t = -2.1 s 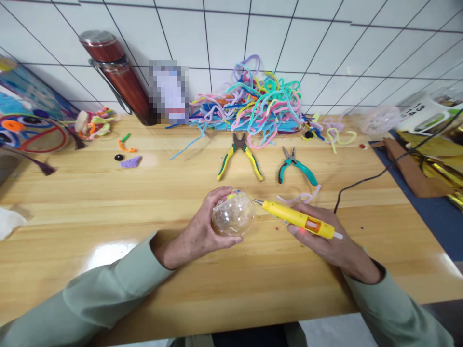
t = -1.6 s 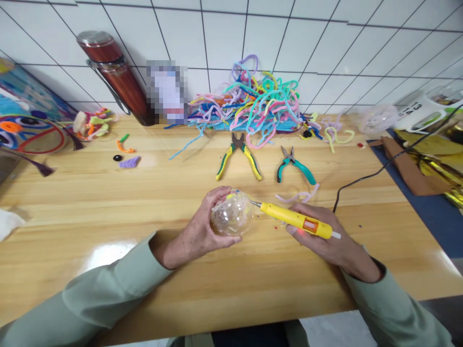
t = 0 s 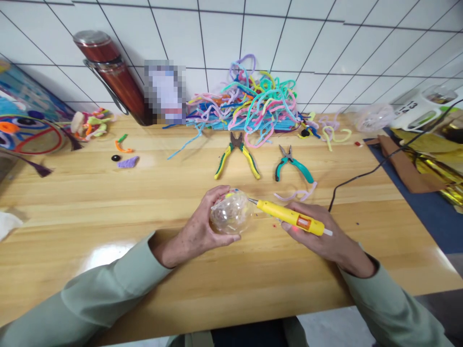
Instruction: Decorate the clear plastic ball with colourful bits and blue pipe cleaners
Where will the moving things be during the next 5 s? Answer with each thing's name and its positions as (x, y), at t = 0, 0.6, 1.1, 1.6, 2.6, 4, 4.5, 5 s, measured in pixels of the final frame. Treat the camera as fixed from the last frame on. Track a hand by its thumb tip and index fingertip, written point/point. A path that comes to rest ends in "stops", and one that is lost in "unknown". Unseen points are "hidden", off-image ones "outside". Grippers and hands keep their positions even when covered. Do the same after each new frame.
yellow hot glue gun: (290, 217) (289, 216) (291, 216) (293, 218) (343, 185) (347, 189) stops
left hand: (239, 237)/(228, 190) (239, 238)/(228, 190) (239, 238)/(228, 190) (240, 238)/(228, 190) (237, 234)/(228, 191) (241, 244)/(237, 202) stops
right hand: (284, 222)/(287, 226) (284, 221)/(287, 225) (285, 221)/(288, 225) (286, 221)/(288, 225) (345, 198)/(338, 181) (282, 225)/(282, 234) (285, 225)/(281, 235) (258, 232)/(259, 235)

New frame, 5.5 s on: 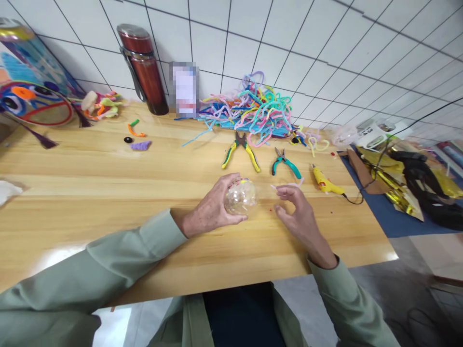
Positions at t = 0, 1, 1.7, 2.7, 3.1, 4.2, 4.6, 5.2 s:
right hand: (277, 203)/(278, 194) (253, 205)/(253, 192) (257, 206)/(255, 195) (259, 207)/(249, 209) (260, 207)/(248, 202) (261, 205)/(249, 198) (259, 203)/(252, 201) (256, 201)/(259, 208)

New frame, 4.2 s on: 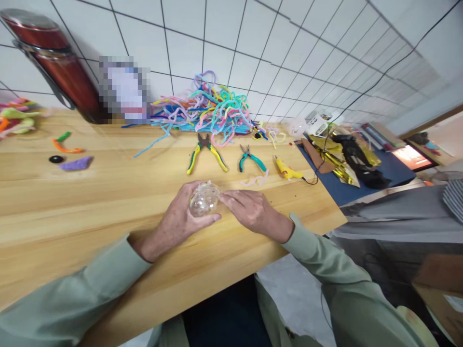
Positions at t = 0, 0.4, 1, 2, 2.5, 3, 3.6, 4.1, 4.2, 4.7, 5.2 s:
right hand: (230, 204)/(217, 200) (227, 203)/(220, 202) (224, 202)/(228, 208) (224, 201)/(224, 205) (226, 203)/(225, 209) (226, 202)/(225, 206) (225, 203)/(223, 206) (227, 202)/(225, 206) (227, 201)/(225, 201) (224, 204)/(224, 209) (224, 204)/(223, 208)

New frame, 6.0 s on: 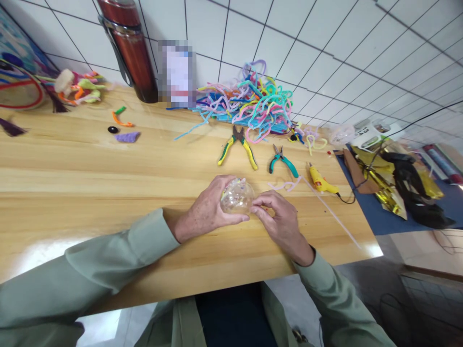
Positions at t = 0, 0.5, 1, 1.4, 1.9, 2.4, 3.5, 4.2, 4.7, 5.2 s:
right hand: (253, 204)/(253, 207) (260, 203)/(261, 208) (258, 204)/(251, 202) (263, 198)/(261, 191) (258, 205)/(257, 211) (259, 206)/(258, 210) (262, 209)/(259, 214) (262, 218)/(261, 220) (264, 209)/(262, 213) (272, 201)/(273, 197)

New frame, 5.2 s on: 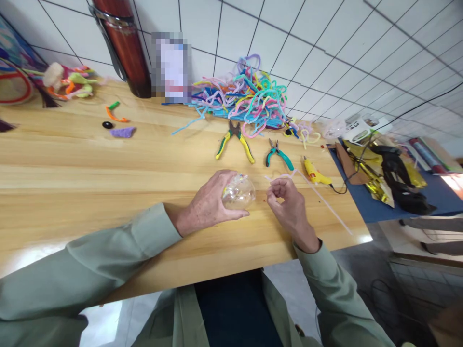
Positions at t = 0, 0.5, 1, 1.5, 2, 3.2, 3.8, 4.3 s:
clear plastic ball: (239, 193) (238, 191) (235, 189) (236, 189) (234, 187) (228, 182) (229, 174) (229, 174)
yellow hot glue gun: (315, 173) (315, 173) (315, 173) (315, 173) (315, 173) (350, 158) (277, 194) (272, 194)
left hand: (244, 214)/(241, 176) (246, 211)/(237, 171) (244, 207)/(235, 172) (243, 207)/(235, 173) (241, 204)/(234, 167) (235, 197)/(227, 160) (237, 192)/(222, 156) (239, 194)/(225, 155)
right hand: (269, 193)/(270, 188) (267, 193)/(262, 195) (253, 194)/(251, 186) (252, 191)/(253, 184) (288, 162)/(284, 159) (337, 172)/(337, 164) (270, 202)/(263, 193) (267, 202)/(260, 194)

